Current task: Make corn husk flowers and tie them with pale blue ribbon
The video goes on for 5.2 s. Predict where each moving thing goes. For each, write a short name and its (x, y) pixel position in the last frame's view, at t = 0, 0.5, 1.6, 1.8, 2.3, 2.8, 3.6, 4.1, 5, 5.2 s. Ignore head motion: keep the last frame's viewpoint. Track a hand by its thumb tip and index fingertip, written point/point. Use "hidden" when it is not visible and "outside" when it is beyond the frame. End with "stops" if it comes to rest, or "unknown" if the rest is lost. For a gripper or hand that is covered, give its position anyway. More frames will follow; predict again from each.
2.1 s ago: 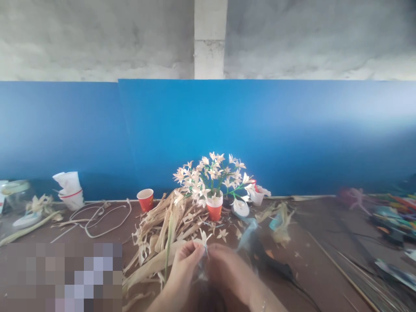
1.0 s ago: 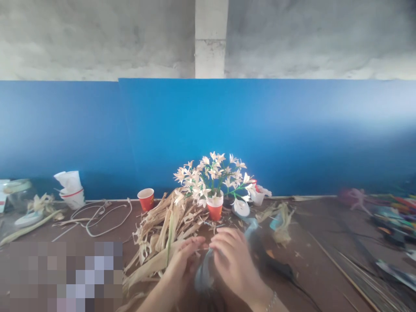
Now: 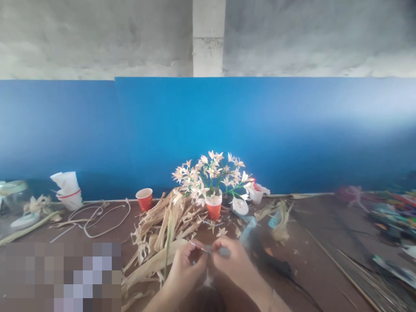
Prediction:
corn husk flower on a thin stem: (205, 250) (209, 263) (208, 265) stops
left hand: (207, 255)/(207, 256) (210, 256)/(212, 257) (208, 248)/(208, 253) (208, 250)/(208, 255) (208, 249)/(204, 257) (206, 247)/(202, 255) (210, 252)/(206, 257) (207, 248)/(203, 256) (209, 252)/(205, 259) (206, 247)/(202, 255)
right hand: (216, 256)/(213, 257) (217, 262)/(217, 266) (214, 250)/(211, 254) (214, 253)/(213, 258) (213, 253)/(210, 257) (214, 252)/(210, 253) (214, 258)/(214, 271) (214, 253)/(211, 253) (214, 260)/(211, 266) (213, 255)/(208, 251)

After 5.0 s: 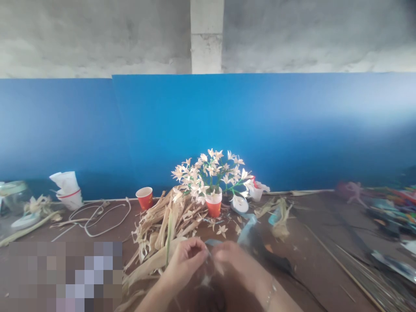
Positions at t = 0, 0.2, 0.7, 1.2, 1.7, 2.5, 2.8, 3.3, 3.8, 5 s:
right hand: (215, 257)/(212, 263) (213, 252)/(209, 249) (215, 246)/(212, 252) (212, 254)/(212, 258) (211, 254)/(209, 251) (211, 250)/(210, 257) (208, 256)/(209, 263) (209, 257)/(207, 266) (209, 258)/(208, 258) (213, 254)/(210, 258)

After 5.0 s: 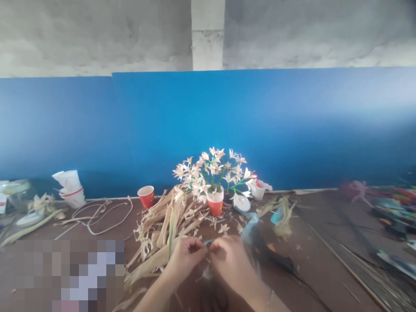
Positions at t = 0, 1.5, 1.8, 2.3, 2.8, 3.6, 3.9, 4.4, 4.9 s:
left hand: (209, 249)/(205, 256) (209, 252)/(206, 258) (208, 248)/(206, 252) (209, 252)/(205, 257) (208, 244)/(205, 241) (209, 245)/(208, 250) (209, 248)/(207, 254) (209, 246)/(208, 248) (208, 246)/(206, 250)
right hand: (215, 252)/(212, 256) (211, 259)/(210, 260) (213, 251)/(210, 259) (208, 258)/(207, 261) (216, 249)/(214, 258) (212, 247)/(211, 257) (210, 251)/(208, 264) (212, 249)/(211, 257) (209, 249)/(210, 258)

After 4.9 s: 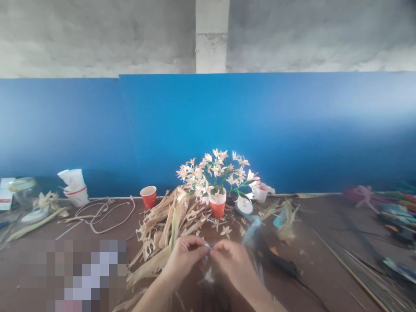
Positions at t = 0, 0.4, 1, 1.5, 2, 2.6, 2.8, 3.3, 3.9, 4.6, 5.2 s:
pale blue ribbon: (250, 233) (249, 234) (250, 233) (250, 233) (250, 233) (249, 234) (250, 233) (249, 234) (229, 248) (227, 241) (236, 223)
black hot glue gun: (273, 257) (273, 257) (273, 257) (273, 257) (273, 257) (273, 257) (273, 257) (273, 257) (273, 257) (256, 232) (229, 251)
left hand: (211, 248)/(208, 252) (212, 253)/(208, 258) (212, 250)/(207, 257) (206, 248)/(207, 253) (207, 244)/(206, 253) (208, 258)/(206, 265) (212, 256)/(210, 261) (211, 252)/(214, 252) (207, 245)/(207, 248) (206, 240)/(205, 249) (209, 242)/(210, 254)
right hand: (211, 251)/(212, 260) (211, 258)/(210, 269) (212, 255)/(211, 260) (211, 249)/(211, 255) (213, 250)/(211, 257) (213, 254)/(207, 257) (216, 248)/(213, 255) (216, 241)/(216, 250) (244, 238)/(236, 233) (263, 233)/(259, 229) (228, 254)/(226, 254)

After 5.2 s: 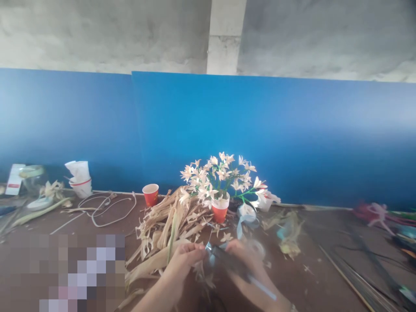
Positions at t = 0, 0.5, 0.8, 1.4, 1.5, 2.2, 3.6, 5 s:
pale blue ribbon: (239, 231) (239, 232) (239, 232) (239, 233) (239, 233) (228, 246) (236, 249) (239, 252)
black hot glue gun: (232, 263) (233, 263) (232, 263) (233, 262) (235, 261) (262, 257) (267, 256) hidden
left hand: (209, 248)/(209, 261) (211, 252)/(209, 259) (209, 251)/(208, 260) (210, 252)/(209, 259) (210, 252)/(209, 259) (204, 248)/(204, 251) (201, 244)/(200, 248) (202, 245)/(201, 247)
right hand: (228, 263)/(226, 263) (230, 266)/(227, 264) (231, 268)/(227, 267) (232, 265)/(229, 265) (232, 264)/(230, 266) (257, 259)/(252, 249) (266, 262)/(264, 261) unknown

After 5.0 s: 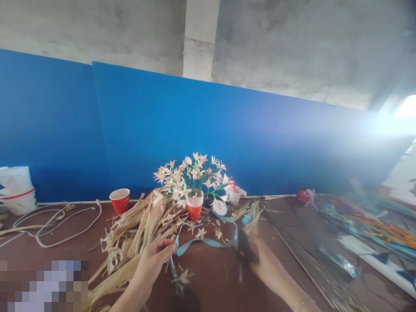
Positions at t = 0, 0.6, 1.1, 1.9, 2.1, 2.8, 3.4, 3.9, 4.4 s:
pale blue ribbon: (211, 244) (212, 243) (207, 242) (181, 246) (182, 249) (213, 259) (225, 240) (226, 244) (225, 245)
yellowish corn husk scrap: (253, 219) (254, 213) (244, 207) (244, 207) (244, 207) hidden hidden hidden hidden
left hand: (177, 244)/(176, 246) (177, 245)/(176, 249) (182, 246)/(180, 251) (169, 247)/(173, 248) (169, 249)/(174, 253) (187, 265)/(189, 273) (182, 252)/(190, 250) (177, 248)/(185, 247) (181, 252)/(189, 251)

